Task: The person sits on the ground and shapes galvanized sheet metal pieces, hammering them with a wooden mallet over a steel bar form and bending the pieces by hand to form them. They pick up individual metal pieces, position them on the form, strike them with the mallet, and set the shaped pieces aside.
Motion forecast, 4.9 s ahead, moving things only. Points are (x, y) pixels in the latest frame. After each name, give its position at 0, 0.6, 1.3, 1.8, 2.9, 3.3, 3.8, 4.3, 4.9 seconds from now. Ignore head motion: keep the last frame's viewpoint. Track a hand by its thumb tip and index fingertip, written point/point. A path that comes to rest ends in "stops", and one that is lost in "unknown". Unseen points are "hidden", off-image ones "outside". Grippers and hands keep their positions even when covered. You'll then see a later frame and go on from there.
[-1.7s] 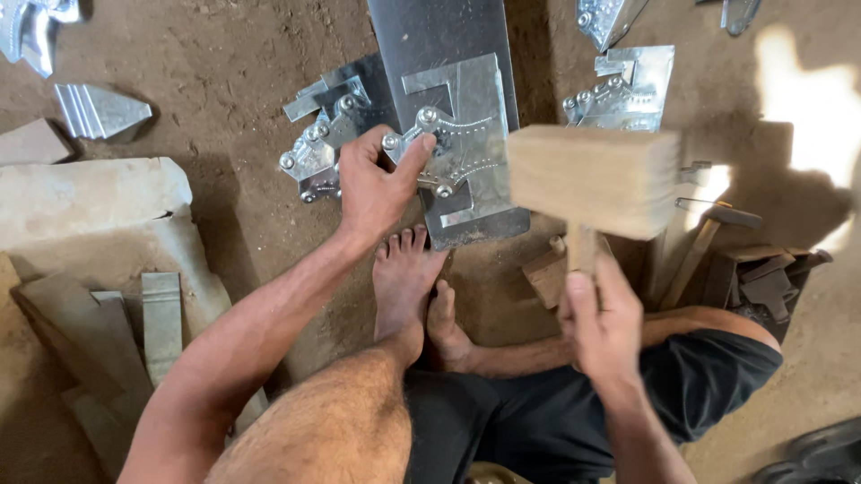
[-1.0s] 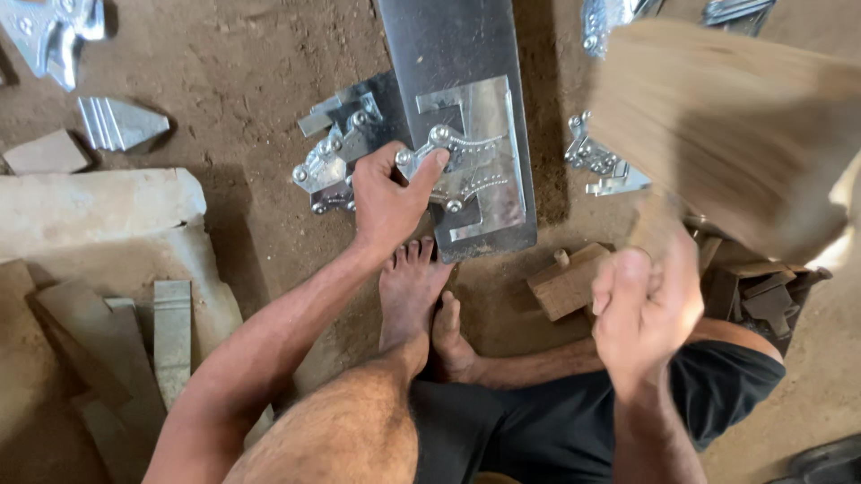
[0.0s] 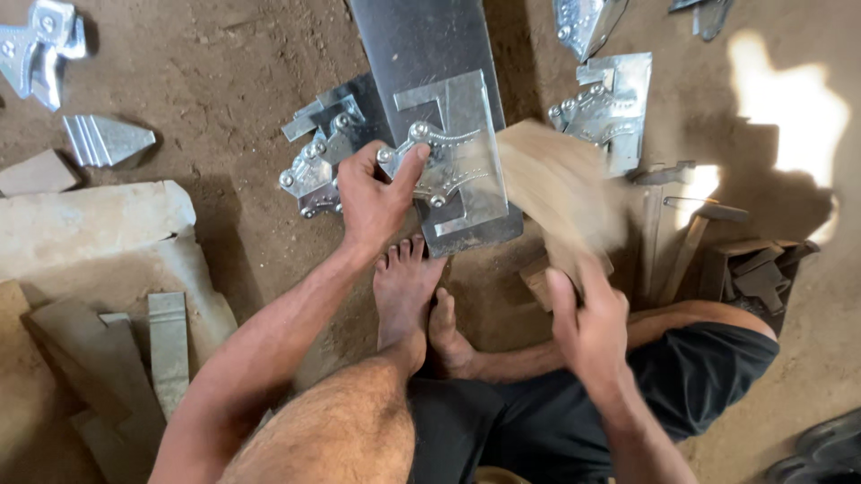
wooden mallet: (562, 199) (544, 280) (497, 273) (490, 269) (571, 245) (551, 182) (568, 193) (616, 154) (595, 230)
embossed notched sheet metal plate: (451, 156) (425, 164) (610, 99) stops
embossed notched sheet metal plate: (334, 145) (334, 145) (334, 145) (334, 145) (426, 153) (443, 149) (447, 158) (445, 165) (437, 167)
left hand: (421, 151)/(405, 180) (401, 171)/(404, 164) (326, 195)/(264, 122) (326, 186)/(305, 115) (401, 154)/(387, 132) (428, 155)/(428, 155) (435, 162)/(409, 145) (432, 173)/(408, 161) (431, 172)/(434, 176)
right hand: (567, 280)/(577, 251) (544, 341)/(556, 320) (515, 341)/(527, 327) (511, 334)/(519, 329) (562, 318)/(573, 316) (552, 277)/(558, 289) (558, 269)/(559, 266) (561, 230)/(554, 234) (565, 287)/(562, 291)

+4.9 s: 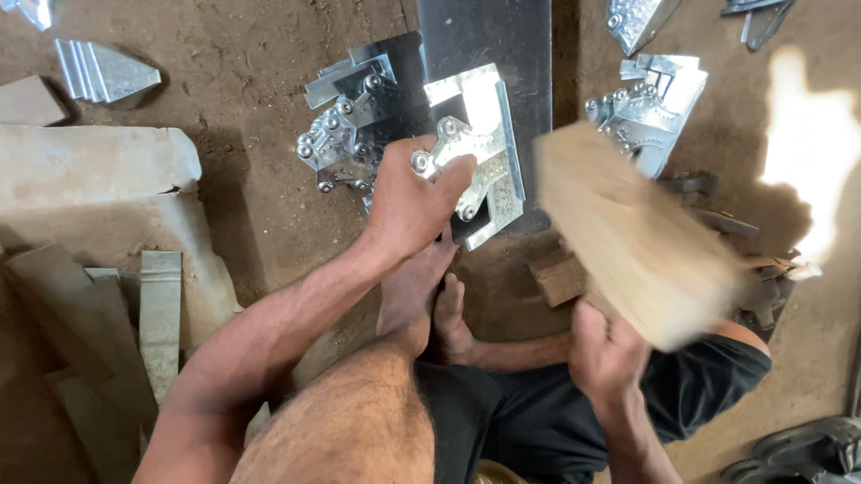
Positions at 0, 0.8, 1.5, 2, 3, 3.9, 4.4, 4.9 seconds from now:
wooden mallet: (632, 242) (678, 182) (573, 177) (631, 235) (629, 153) (643, 133) (626, 92) (701, 128)
embossed notched sheet metal plate: (475, 156) (472, 159) (471, 157) (467, 156) (502, 118) (501, 116) (501, 118) (528, 117)
left hand: (470, 161)/(469, 165) (466, 165)/(463, 161) (462, 164)/(440, 153) (462, 164)/(465, 163) (446, 154)/(494, 136) (450, 154)/(498, 136) (449, 150)/(494, 131) (493, 129)/(501, 132)
right hand: (594, 297)/(587, 300) (600, 256)/(589, 257) (584, 274)/(584, 265) (591, 294)/(584, 300) (632, 223)/(602, 233) (634, 199)/(609, 219) (639, 150)/(602, 179) (630, 200)/(627, 193)

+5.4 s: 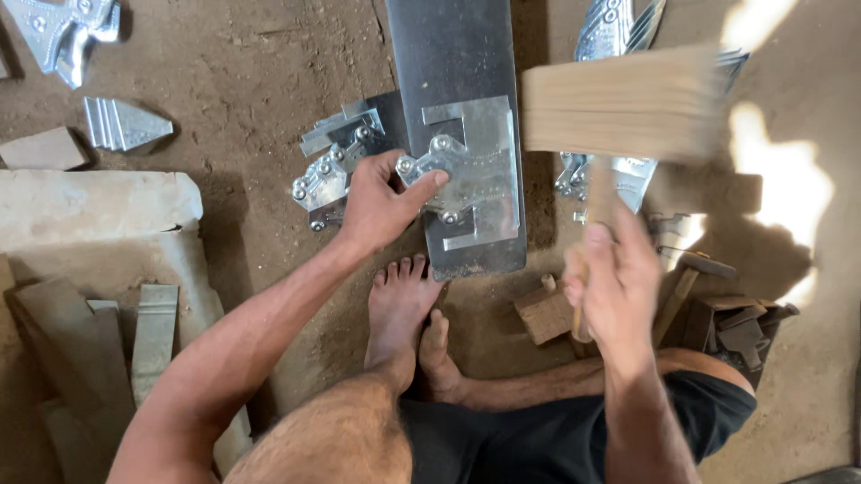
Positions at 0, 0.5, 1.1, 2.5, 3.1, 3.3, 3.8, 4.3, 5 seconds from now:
wooden mallet: (616, 118) (588, 206) (573, 196) (571, 253) (501, 309) (521, 305) (522, 299) (525, 297) (593, 254)
embossed notched sheet metal plate: (471, 172) (468, 174) (464, 175) (462, 177) (638, 177) (622, 156) stops
embossed notched sheet metal plate: (344, 156) (344, 156) (344, 156) (344, 156) (344, 156) (344, 156) (344, 156) (361, 173) (447, 176)
left hand: (445, 175)/(436, 182) (446, 175)/(432, 186) (447, 175)/(430, 190) (444, 175)/(424, 193) (543, 181)/(535, 133) (390, 177)/(355, 116) (344, 198)/(307, 136) (353, 184)/(329, 143) (430, 170)/(409, 152)
right hand: (593, 231)/(592, 193) (597, 290)/(593, 254) (580, 287)/(590, 248) (564, 329)/(577, 305) (519, 378)/(533, 360) (526, 377)/(536, 362) (524, 369)/(534, 355) (527, 366)/(535, 354) (574, 351)/(586, 328)

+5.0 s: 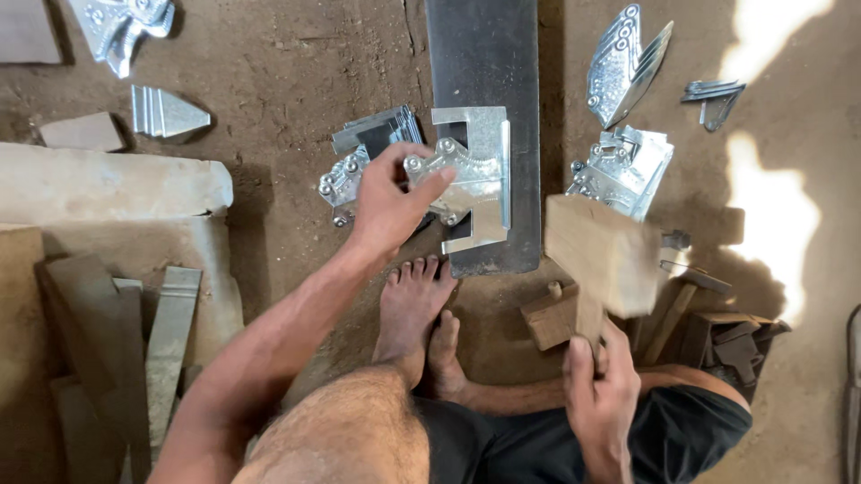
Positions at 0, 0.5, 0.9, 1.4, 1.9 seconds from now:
wooden mallet: (600, 261) (620, 255) (562, 205) (622, 209) (644, 222)
embossed notched sheet metal plate: (470, 179) (477, 186) (475, 191) (473, 198) (474, 200)
left hand: (453, 173)/(433, 157) (468, 180)/(440, 161) (467, 186)/(459, 185) (461, 198)/(460, 196) (463, 198)/(461, 203)
right hand: (580, 352)/(592, 331) (567, 316)/(577, 289) (558, 296)/(571, 269) (578, 277)/(576, 254) (590, 306)/(586, 273)

